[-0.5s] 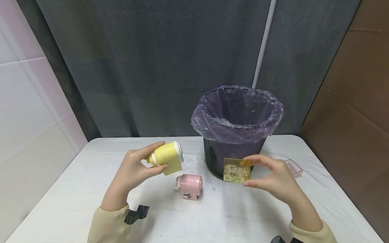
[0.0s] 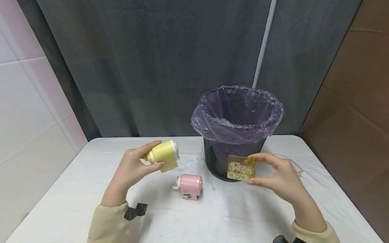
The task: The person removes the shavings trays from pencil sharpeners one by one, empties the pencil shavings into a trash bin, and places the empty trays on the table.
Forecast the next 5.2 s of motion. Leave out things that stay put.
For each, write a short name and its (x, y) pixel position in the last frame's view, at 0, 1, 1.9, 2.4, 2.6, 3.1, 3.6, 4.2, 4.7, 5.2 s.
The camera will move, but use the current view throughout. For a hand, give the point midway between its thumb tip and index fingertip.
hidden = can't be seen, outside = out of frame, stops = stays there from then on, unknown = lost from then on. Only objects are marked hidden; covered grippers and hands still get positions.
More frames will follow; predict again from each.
yellow pencil sharpener: (163, 155) (161, 155) (161, 159) (161, 162) (161, 164) (162, 166) (161, 167) (160, 168) (165, 174) (165, 174)
transparent yellow shavings tray: (241, 168) (248, 165) (252, 163) (252, 163) (253, 163) (252, 162) (250, 163) (247, 163) (255, 158) (264, 146)
left hand: (154, 153) (151, 152) (152, 157) (151, 160) (152, 161) (153, 163) (152, 165) (153, 159) (162, 144) (177, 132)
right hand: (239, 170) (246, 167) (251, 165) (251, 164) (251, 164) (251, 164) (249, 165) (246, 165) (254, 161) (262, 150)

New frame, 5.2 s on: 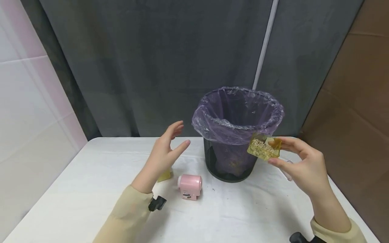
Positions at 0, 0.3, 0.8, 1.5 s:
transparent yellow shavings tray: (264, 147) (268, 138) (269, 126) (267, 113)
left hand: (178, 132) (188, 123) (200, 119) (204, 120)
right hand: (262, 150) (266, 142) (267, 130) (264, 116)

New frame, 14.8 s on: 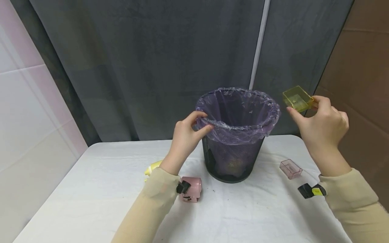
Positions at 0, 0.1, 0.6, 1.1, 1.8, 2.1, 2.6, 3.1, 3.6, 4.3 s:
transparent yellow shavings tray: (298, 99) (301, 101) (303, 117) (300, 132) (294, 147) (292, 151) (287, 158) (283, 165) (281, 170) (279, 174)
right hand: (292, 103) (294, 106) (297, 121) (293, 136) (289, 149) (286, 154) (281, 161) (277, 168) (275, 172) (274, 176)

